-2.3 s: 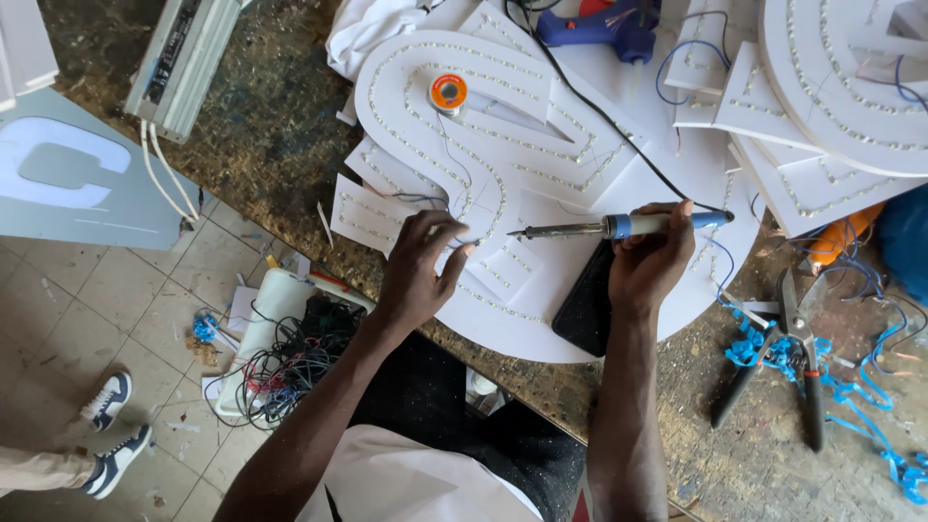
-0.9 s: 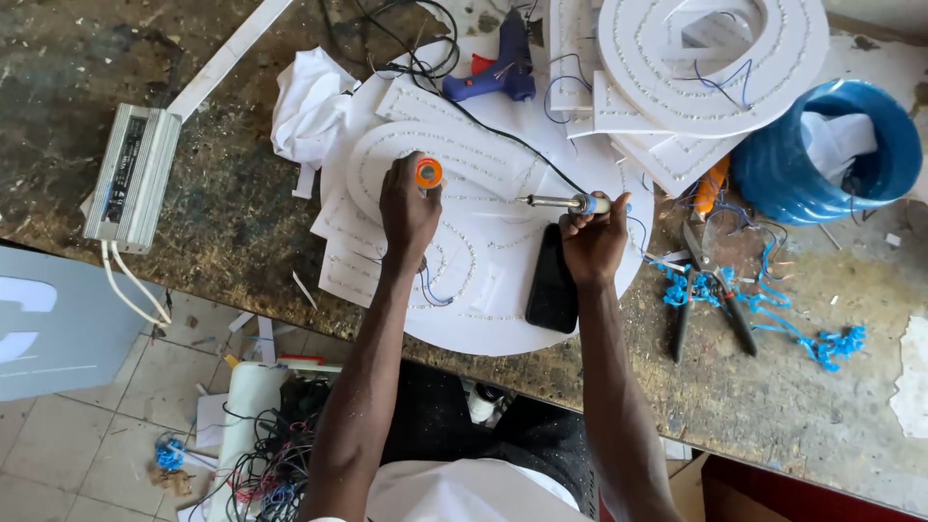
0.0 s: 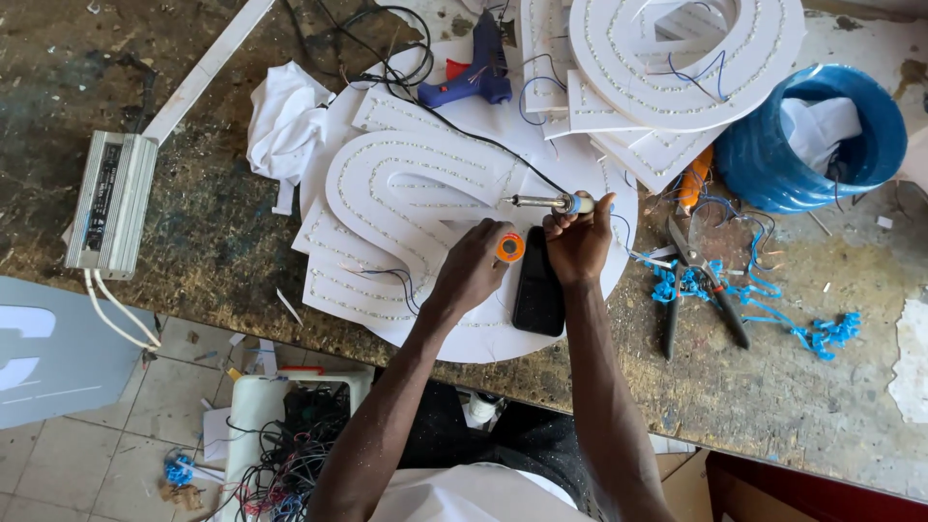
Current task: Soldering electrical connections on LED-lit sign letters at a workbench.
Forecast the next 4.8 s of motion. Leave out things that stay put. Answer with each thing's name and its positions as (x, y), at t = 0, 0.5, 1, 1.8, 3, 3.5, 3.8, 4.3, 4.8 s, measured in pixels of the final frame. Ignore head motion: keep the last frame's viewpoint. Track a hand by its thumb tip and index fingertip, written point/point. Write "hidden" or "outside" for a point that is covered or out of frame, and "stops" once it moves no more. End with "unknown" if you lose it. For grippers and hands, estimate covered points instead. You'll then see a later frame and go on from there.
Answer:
blue-handled soldering iron: (568, 204) (565, 202) (575, 216) (568, 250) (461, 210) (479, 193) (443, 210) (388, 245) (366, 208)
white LED letter S: (413, 220) (413, 220) (394, 247) (385, 234) (695, 43) (661, 102) stops
left hand: (504, 263)/(514, 233) (455, 308)/(441, 263) (423, 344)/(416, 280) (425, 338)/(400, 294) (638, 199)/(675, 152) (564, 285)/(570, 273) (462, 262)/(449, 239) (434, 244)/(440, 225) (377, 224)/(370, 223)
right hand: (616, 195)/(578, 191) (614, 192)/(577, 190) (615, 196)/(586, 201) (605, 210)/(581, 218) (521, 217)/(526, 178) (549, 230)/(529, 197) (505, 233)/(497, 228) (452, 264)/(440, 257) (544, 291)/(554, 277)

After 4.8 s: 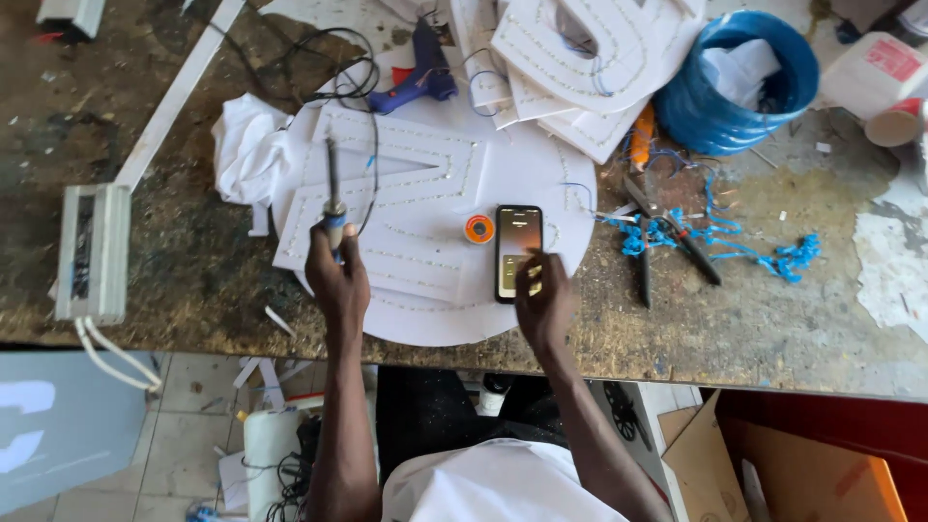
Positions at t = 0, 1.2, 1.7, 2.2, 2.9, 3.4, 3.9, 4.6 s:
blue-handled soldering iron: (335, 215) (394, 229) (392, 230) (385, 228) (310, 237) (314, 244) (337, 256) (363, 259)
orange solder spool: (480, 228) (559, 194) (582, 217) stops
white LED letter N: (384, 203) (384, 203) (384, 203) (384, 203) (337, 211) (348, 234) (353, 225) (402, 219)
left hand: (348, 228)/(342, 229) (399, 245)/(392, 250) (397, 243)/(388, 249) (393, 241)/(384, 246) (329, 256)/(329, 254) (323, 267)/(319, 270) (349, 279)/(343, 273) (377, 284)/(377, 284)
right hand: (519, 267)/(525, 251) (538, 205)/(555, 180) (578, 235)/(579, 206) (437, 284)/(433, 244) (405, 308)/(380, 265) (428, 291)/(405, 254) (367, 335)/(355, 262) (430, 314)/(418, 264)

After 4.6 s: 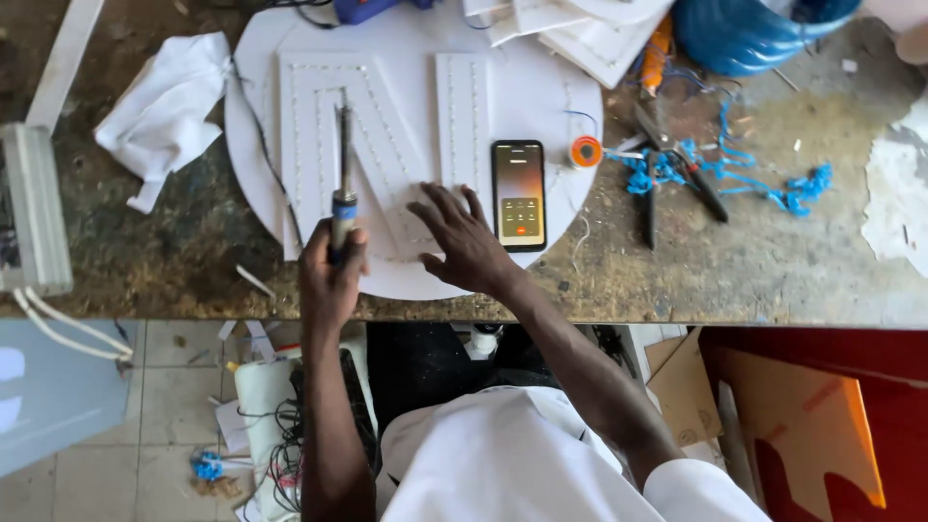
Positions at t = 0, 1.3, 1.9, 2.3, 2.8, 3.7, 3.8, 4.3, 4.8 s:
blue-handled soldering iron: (344, 204) (329, 178) (320, 185) (329, 159) (435, 128) (540, 113) (539, 106) (528, 115) (520, 116)
orange solder spool: (586, 151) (532, 118) (348, 186) stops
short dark wire: hidden hidden hidden hidden hidden (209, 58) (213, 71) (378, 199) (405, 199)
left hand: (362, 233)/(362, 232) (351, 203)/(353, 204) (344, 211)/(345, 212) (348, 186)/(374, 190) (417, 217)/(401, 162) (265, 85)/(269, 83) (270, 91)/(275, 81) (365, 162)/(355, 154) (362, 171)/(362, 162)
right hand: (422, 262)/(405, 208) (523, 134)/(529, 98) (371, 205)/(352, 174) (380, 232)/(368, 195) (409, 220)/(414, 171) (588, 57)/(550, 83) (589, 61)/(550, 80) (574, 99)/(540, 97) (565, 106)/(532, 101)

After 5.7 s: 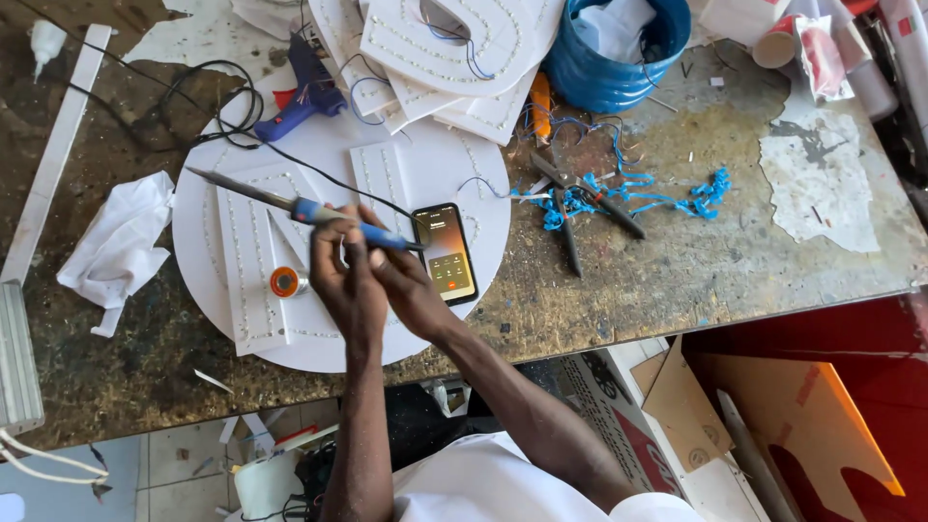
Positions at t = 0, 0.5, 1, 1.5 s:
blue-handled soldering iron: (306, 210) (237, 208) (207, 228) (136, 258)
short blue wire: (480, 180) (478, 185) (495, 159) hidden
left hand: (337, 230)/(339, 226) (277, 251)/(289, 250) (249, 267)/(258, 264) (190, 277)/(197, 268)
right hand: (372, 254)/(360, 218) (486, 196)/(492, 182) (513, 167)/(501, 165) (309, 229)/(294, 215)

